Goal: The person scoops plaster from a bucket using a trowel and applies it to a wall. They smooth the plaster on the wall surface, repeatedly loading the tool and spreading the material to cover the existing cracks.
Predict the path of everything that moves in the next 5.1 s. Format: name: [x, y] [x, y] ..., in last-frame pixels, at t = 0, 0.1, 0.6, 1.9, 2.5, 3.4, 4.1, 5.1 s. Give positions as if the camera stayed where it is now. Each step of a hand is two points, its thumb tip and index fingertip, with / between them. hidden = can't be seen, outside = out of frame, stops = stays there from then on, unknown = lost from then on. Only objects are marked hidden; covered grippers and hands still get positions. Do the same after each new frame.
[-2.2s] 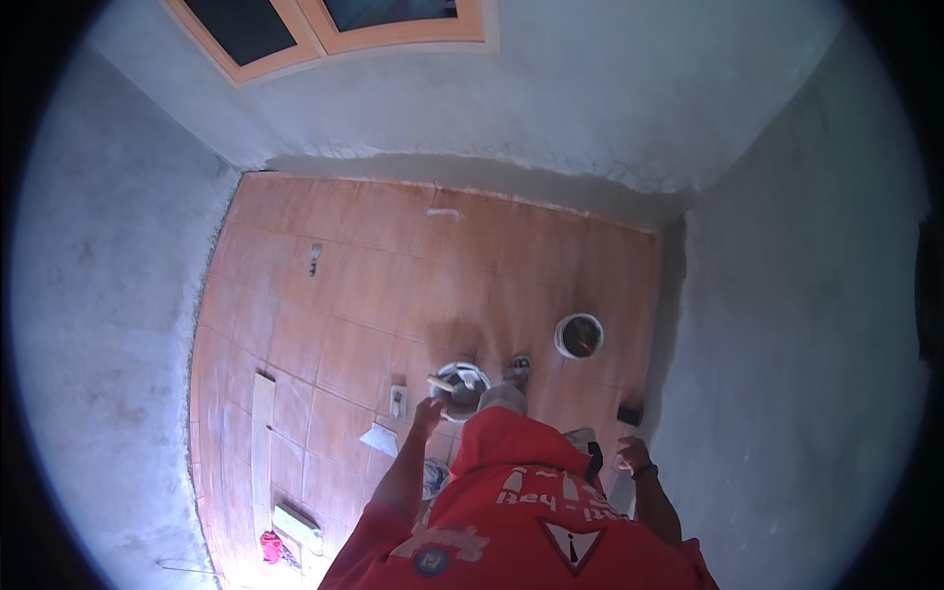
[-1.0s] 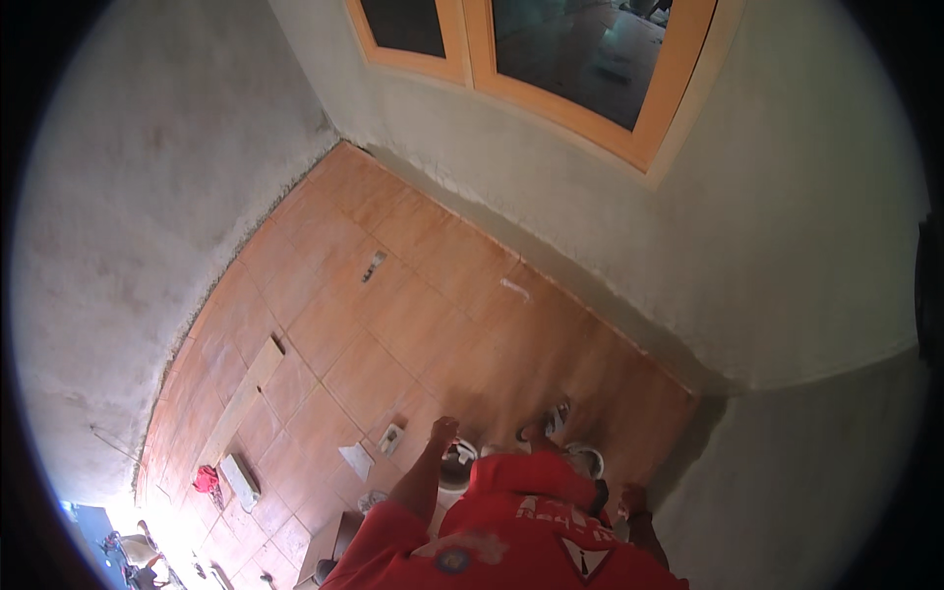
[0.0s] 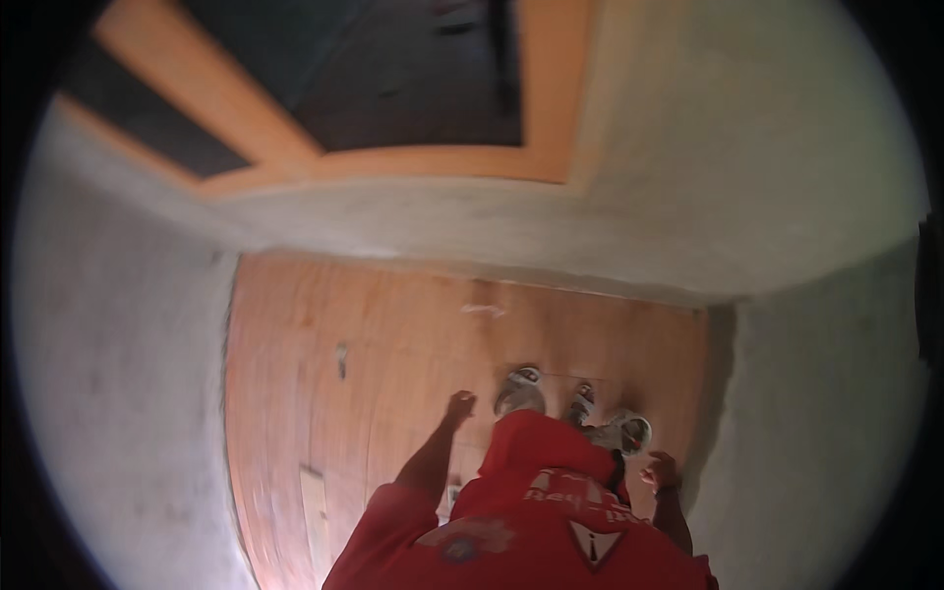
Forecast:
left hand: [471, 397]/[470, 392] [457, 371]/[456, 367] [519, 324]/[519, 320] [608, 299]/[602, 294] [646, 363]/[650, 360] [635, 379]/[643, 377] stops
right hand: [648, 467]/[647, 453] [630, 461]/[628, 447] [571, 493]/[573, 485] [541, 457]/[541, 447] [630, 420]/[631, 418] [623, 404]/[633, 405] [621, 418]/[626, 409] [629, 417]/[631, 413]

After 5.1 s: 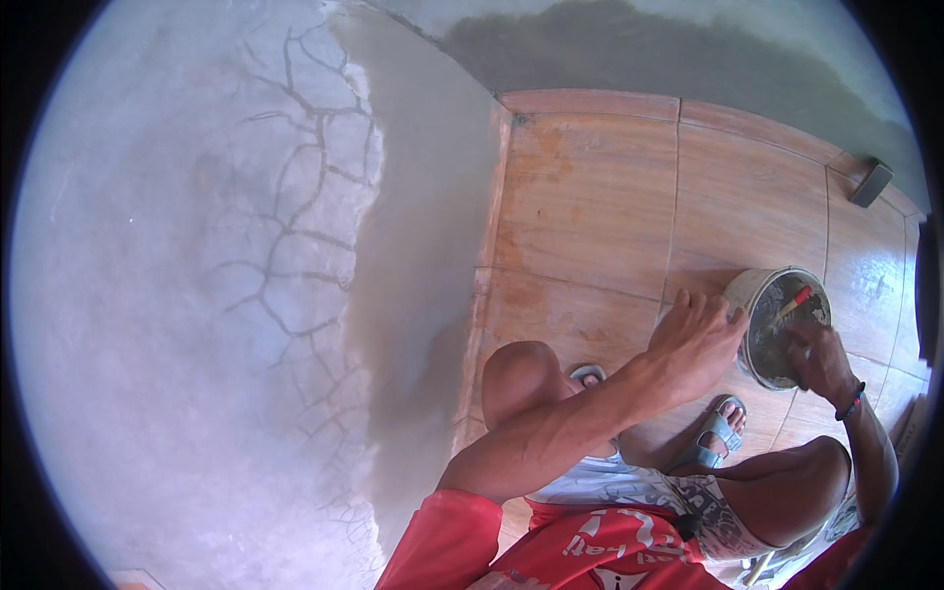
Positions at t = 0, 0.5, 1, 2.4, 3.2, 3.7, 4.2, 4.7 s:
small rectangular plastering float (trowel): [794, 351] [800, 328] [802, 326] [793, 375] [492, 142] [399, 78] [337, 175] [397, 62]
left hand: [732, 351]/[736, 312] [734, 346]/[735, 310] [733, 348]/[740, 308] [732, 360]/[747, 317] [194, 421]/[158, 441] [198, 424]/[158, 448] stops
right hand: [805, 356]/[797, 338] [806, 342]/[797, 326] [809, 343]/[801, 326] [809, 353]/[803, 345] [515, 129]/[499, 130] [394, 102]/[414, 94] [366, 147]/[385, 141] [383, 85]/[401, 67]

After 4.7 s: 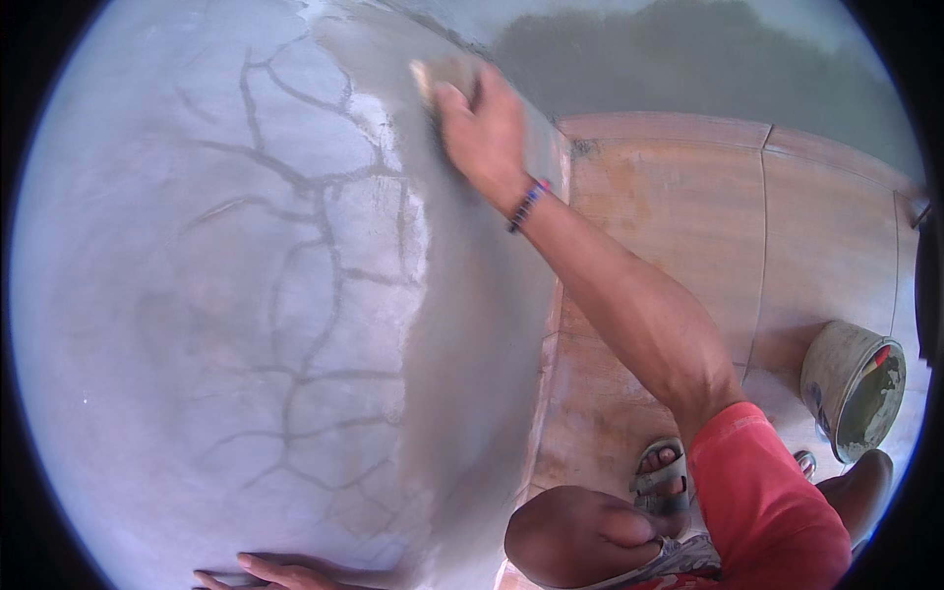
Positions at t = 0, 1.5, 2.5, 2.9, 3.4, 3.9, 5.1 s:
small rectangular plastering float (trowel): [443, 86] [351, 288] [478, 192] [488, 139] [526, 191] [517, 245] [358, 308]
left hand: [242, 562]/[196, 578] [237, 561]/[191, 578] [228, 557]/[181, 568] [226, 556]/[178, 568] [223, 560]/[180, 576] [221, 559]/[178, 575] [225, 550]/[182, 563]
right hand: [426, 117]/[447, 91] [387, 286]/[361, 239] [482, 235]/[485, 219] [490, 172]/[497, 159] [514, 200]/[521, 195] [509, 259]/[512, 249] [417, 366]/[407, 337]

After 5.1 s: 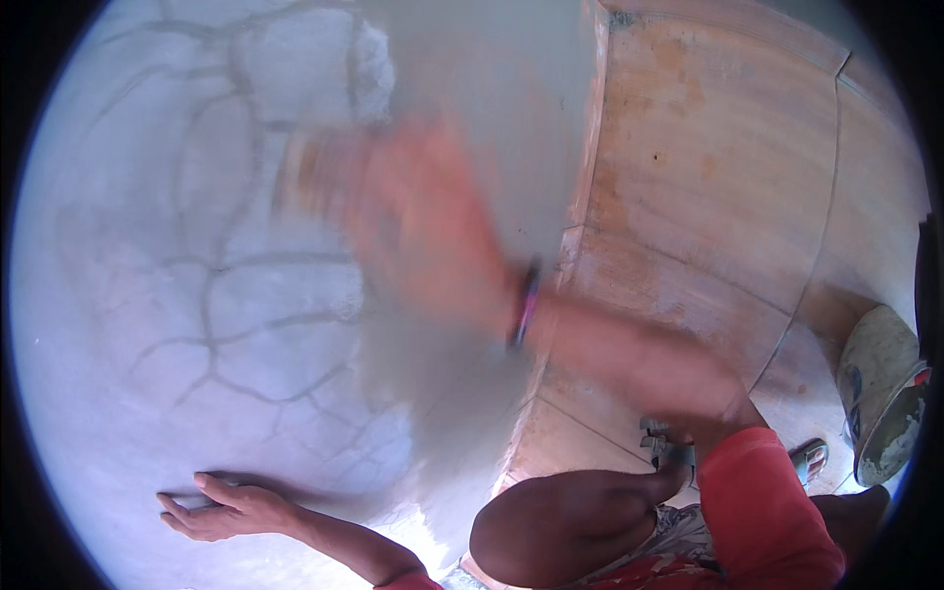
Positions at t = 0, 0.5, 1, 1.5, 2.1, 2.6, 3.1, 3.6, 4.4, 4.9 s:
small rectangular plastering float (trowel): [314, 174] [422, 267] [398, 104] [436, 242] [485, 295] [494, 117] [537, 97] [493, 153] [459, 72] [571, 334]
left hand: [192, 474]/[159, 491] [189, 478]/[155, 498] [190, 474]/[156, 491] [189, 481]/[154, 496] [190, 477]/[157, 494] [191, 471]/[159, 488] [187, 475]/[154, 491] [189, 476]/[154, 491] [186, 472]/[153, 490] [308, 437]/[230, 428]
right hand: [392, 248]/[379, 209] [422, 267]/[408, 234] [414, 187]/[422, 142] [448, 233]/[449, 193] [512, 317]/[518, 271] [503, 134]/[524, 118] [535, 117]/[552, 109] [495, 193]/[525, 179] [454, 86]/[476, 68] [583, 338]/[571, 300]

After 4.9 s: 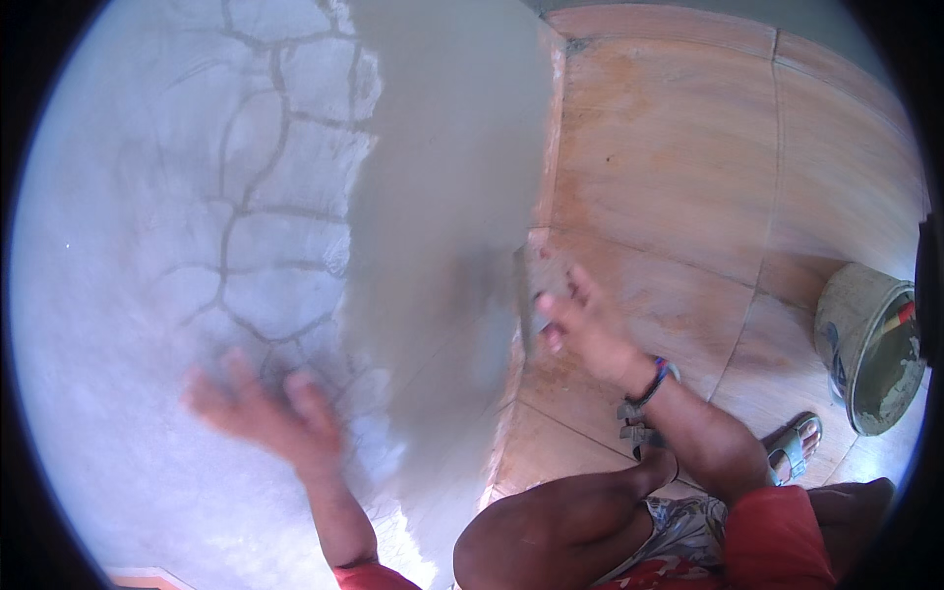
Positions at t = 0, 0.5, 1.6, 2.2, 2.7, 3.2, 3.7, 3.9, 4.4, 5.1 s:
small rectangular plastering float (trowel): [537, 298] [667, 245] [645, 273] [650, 269] [652, 272] [663, 267] [658, 267] [631, 253] [630, 151] [701, 248]
left hand: [299, 369]/[233, 349] [429, 285]/[407, 219] [420, 377]/[390, 328] [438, 436]/[424, 396] [459, 447]/[450, 409] [480, 440]/[483, 409] [386, 460]/[311, 455] [256, 459]/[199, 463] [263, 454]/[211, 461] [452, 426]/[419, 402]
right hand: [545, 296]/[538, 272] [697, 236]/[662, 231] [667, 269]/[658, 262] [670, 261]/[660, 257] [674, 261]/[665, 258] [685, 258]/[677, 253] [660, 261]/[663, 245] [644, 242]/[636, 231] [651, 153]/[631, 141] [718, 256]/[703, 238]

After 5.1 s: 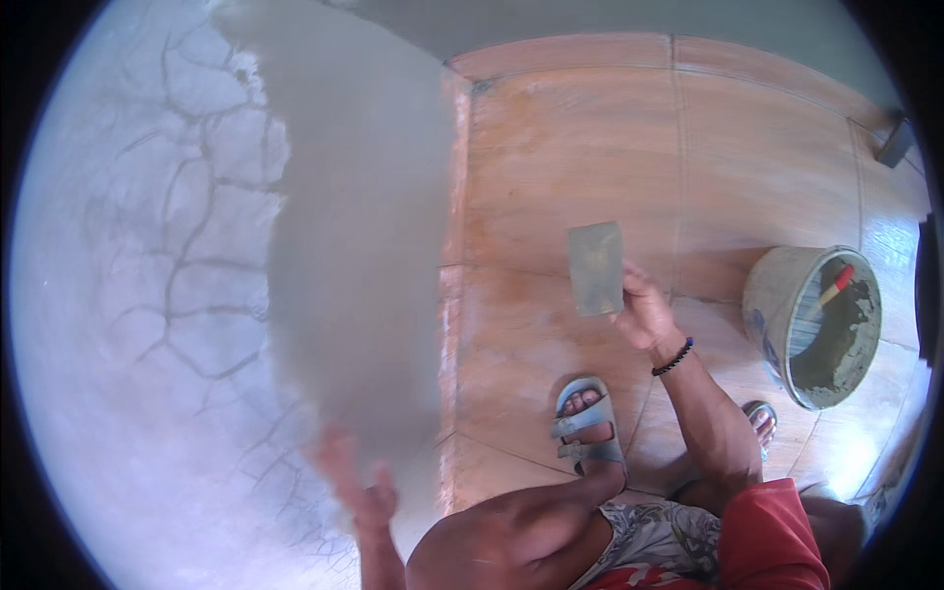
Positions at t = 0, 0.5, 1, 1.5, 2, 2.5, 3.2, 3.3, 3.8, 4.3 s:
small rectangular plastering float (trowel): [596, 268] [612, 262] [605, 271] [595, 275] [590, 278] [583, 283] [598, 324] [621, 347] [793, 496] [788, 438]
left hand: [376, 463]/[341, 443] [516, 410]/[511, 380] [569, 327]/[545, 297] [561, 319]/[547, 311] [559, 324]/[549, 326] [549, 327]/[536, 323] [637, 294]/[625, 301] [689, 300]/[679, 304] [810, 333]/[797, 329] [813, 441]/[814, 436]
right hand: [614, 273]/[597, 258] [632, 263]/[612, 243] [610, 278]/[614, 267] [602, 285]/[619, 274] [590, 293]/[615, 280] [583, 298]/[608, 289] [608, 348]/[633, 319] [626, 367]/[640, 337] [794, 498]/[804, 479] [782, 458]/[795, 444]

